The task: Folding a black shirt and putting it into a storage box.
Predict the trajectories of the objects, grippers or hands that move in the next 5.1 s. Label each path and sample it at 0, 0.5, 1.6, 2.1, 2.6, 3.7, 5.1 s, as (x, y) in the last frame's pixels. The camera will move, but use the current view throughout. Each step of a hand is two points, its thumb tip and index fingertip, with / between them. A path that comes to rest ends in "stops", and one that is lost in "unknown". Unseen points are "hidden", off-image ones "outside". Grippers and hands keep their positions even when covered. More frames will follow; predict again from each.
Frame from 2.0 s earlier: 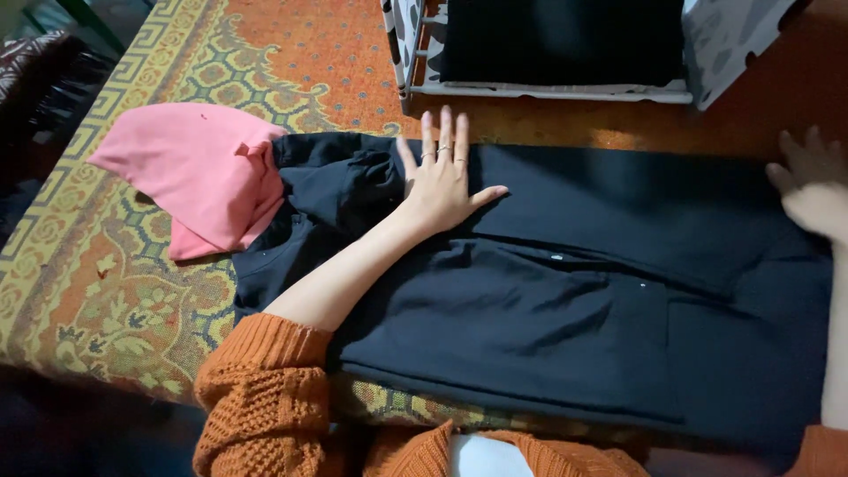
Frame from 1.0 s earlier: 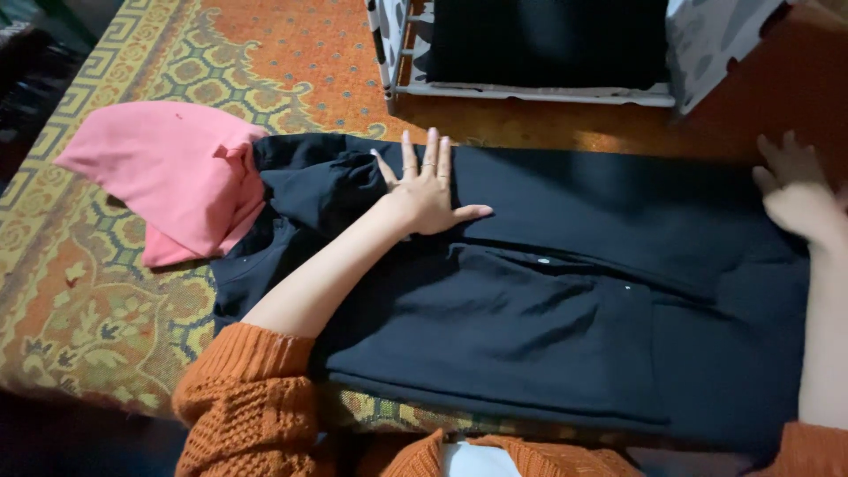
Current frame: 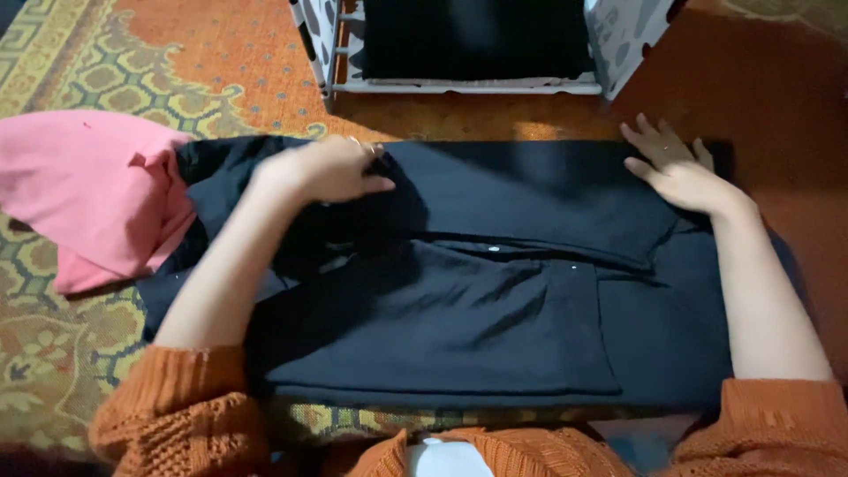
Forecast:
left hand: (392, 186)/(373, 135) (221, 159)/(228, 91) (238, 127)/(216, 133) (210, 88)/(199, 95) (232, 112)/(196, 122) (239, 88)/(235, 87) (260, 142)/(252, 89)
right hand: (626, 164)/(625, 126) (641, 159)/(645, 122) (687, 130)/(697, 130) (691, 134)/(717, 134) (714, 144)/(725, 153) (730, 128)/(757, 113) (718, 145)/(726, 128)

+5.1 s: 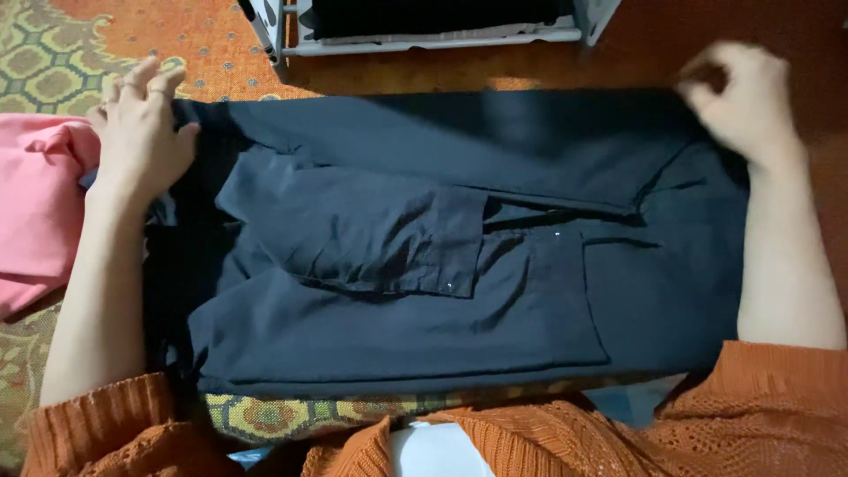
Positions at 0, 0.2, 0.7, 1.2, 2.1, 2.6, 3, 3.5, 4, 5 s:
left hand: (200, 133)/(182, 74) (235, 128)/(241, 114) (219, 119)/(240, 123) (224, 115)/(246, 148) (228, 156)/(235, 146) (169, 180)/(177, 176) (174, 101)/(170, 95) (240, 124)/(210, 118) (345, 136)/(350, 115) (249, 155)/(223, 89)
right hand: (687, 95)/(694, 76) (592, 179)/(594, 152) (514, 232)/(512, 187) (502, 219)/(475, 209) (576, 162)/(550, 167) (532, 389)/(478, 365) (523, 122)/(522, 104) (531, 136)/(534, 93) (451, 176)/(448, 110) (444, 198)/(457, 111)

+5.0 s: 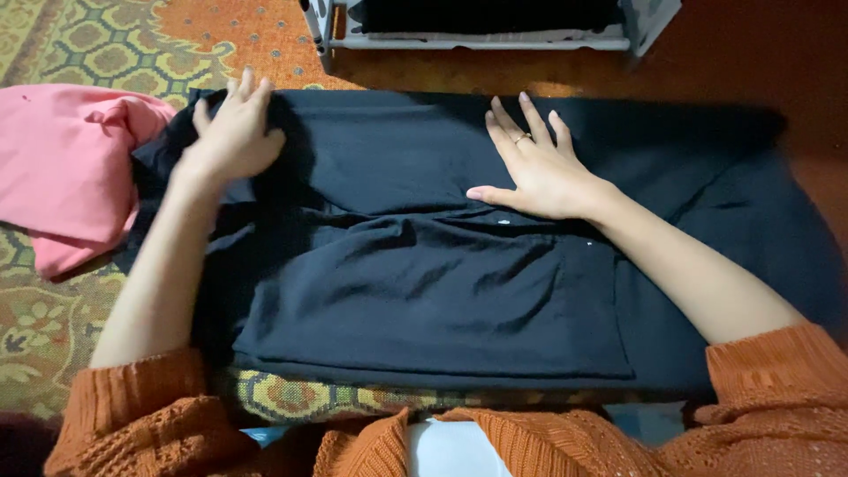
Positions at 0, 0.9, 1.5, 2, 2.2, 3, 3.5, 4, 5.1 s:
left hand: (287, 142)/(269, 78) (362, 164)/(338, 100) (360, 179)/(329, 99) (338, 117)/(334, 100) (345, 125)/(368, 80) (396, 165)/(400, 127) (389, 181)/(352, 106) (309, 137)/(263, 93) (353, 154)/(319, 94)
right hand: (473, 199)/(494, 114) (517, 189)/(516, 114) (630, 171)/(626, 85) (601, 113)/(617, 87) (526, 152)/(531, 96) (503, 193)/(507, 124) (506, 203)/(508, 123) (521, 202)/(540, 105) (524, 203)/(547, 108)

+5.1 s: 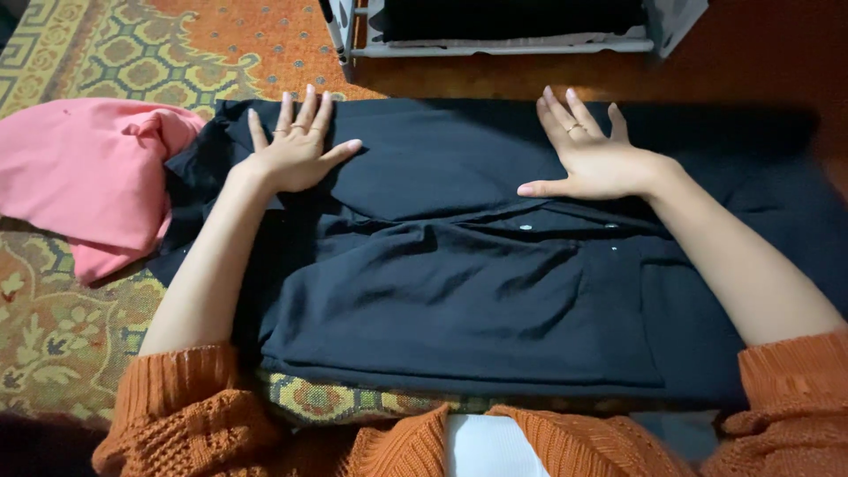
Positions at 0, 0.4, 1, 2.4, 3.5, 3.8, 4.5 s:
black shirt: (501, 244) (501, 244) (501, 244) (448, 241) (399, 236) (384, 233) (392, 232)
left hand: (359, 149)/(327, 92) (339, 137)/(308, 90) (403, 181)/(386, 115) (731, 141)/(748, 122) (297, 44)/(306, 15) (443, 164)/(452, 126) (307, 251)/(330, 223)
right hand: (527, 197)/(552, 102) (545, 193)/(564, 98) (545, 196)/(565, 95) (737, 351)/(766, 336) (424, 275)/(373, 196) (491, 225)/(466, 191) (510, 260)/(506, 152)

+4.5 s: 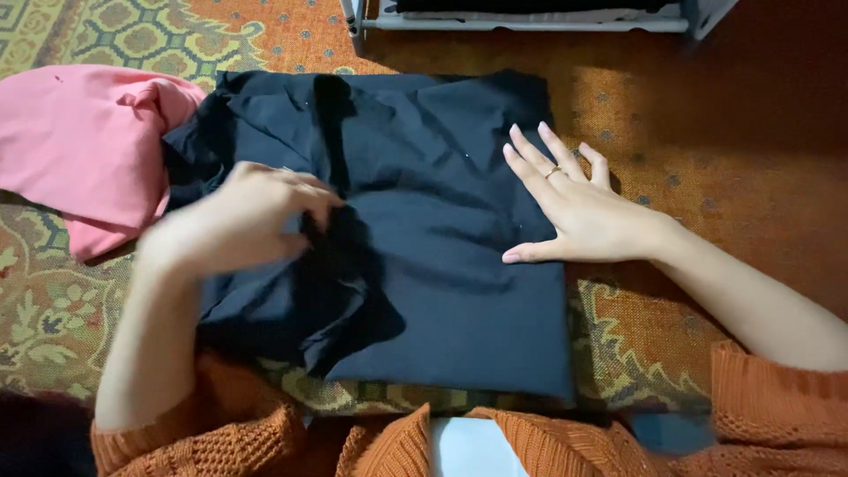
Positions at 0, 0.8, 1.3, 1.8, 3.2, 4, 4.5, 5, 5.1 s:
left hand: (300, 246)/(326, 216) (349, 133)/(356, 118) (367, 158)/(343, 101) (391, 164)/(371, 87) (400, 202)/(377, 120) (398, 203)/(375, 122) (398, 203)/(375, 124) (397, 204)/(370, 124) (395, 201)/(363, 121)
right hand: (512, 261)/(512, 148) (519, 121)/(524, 74) (526, 79)/(539, 76) (439, 241)/(434, 159) (625, 62)/(632, 53) (564, 101)/(574, 98) (617, 58)/(626, 65) (681, 65)/(704, 57) (655, 85)/(678, 64)

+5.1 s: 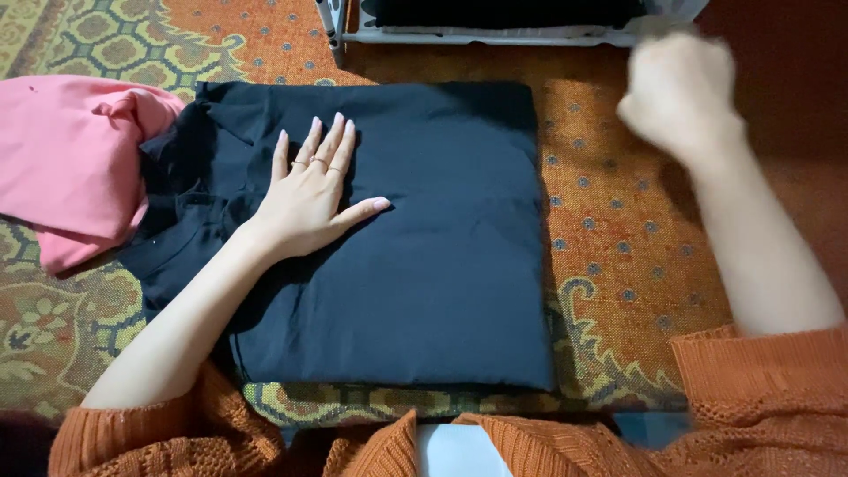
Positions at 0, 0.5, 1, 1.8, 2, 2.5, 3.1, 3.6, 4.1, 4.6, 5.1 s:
black shirt: (367, 232) (367, 232) (367, 232) (367, 232) (367, 232) (367, 232) (367, 238) (527, 208) (492, 221) (438, 240) (440, 236)
left hand: (380, 205)/(346, 126) (341, 186)/(297, 117) (309, 145)/(257, 100) (337, 188)/(320, 125) (327, 182)/(305, 119) (247, 146)/(234, 108) (355, 234)/(359, 161) (353, 225)/(353, 149) (343, 180)/(343, 123) (238, 103)/(250, 88) (373, 200)/(379, 145)
right hand: (629, 89)/(649, 69) (453, 240)/(436, 163) (497, 143)/(510, 82) (480, 159)/(482, 97) (430, 271)/(404, 195) (472, 207)/(469, 177) (496, 205)/(509, 141) (686, 149)/(657, 72) unknown

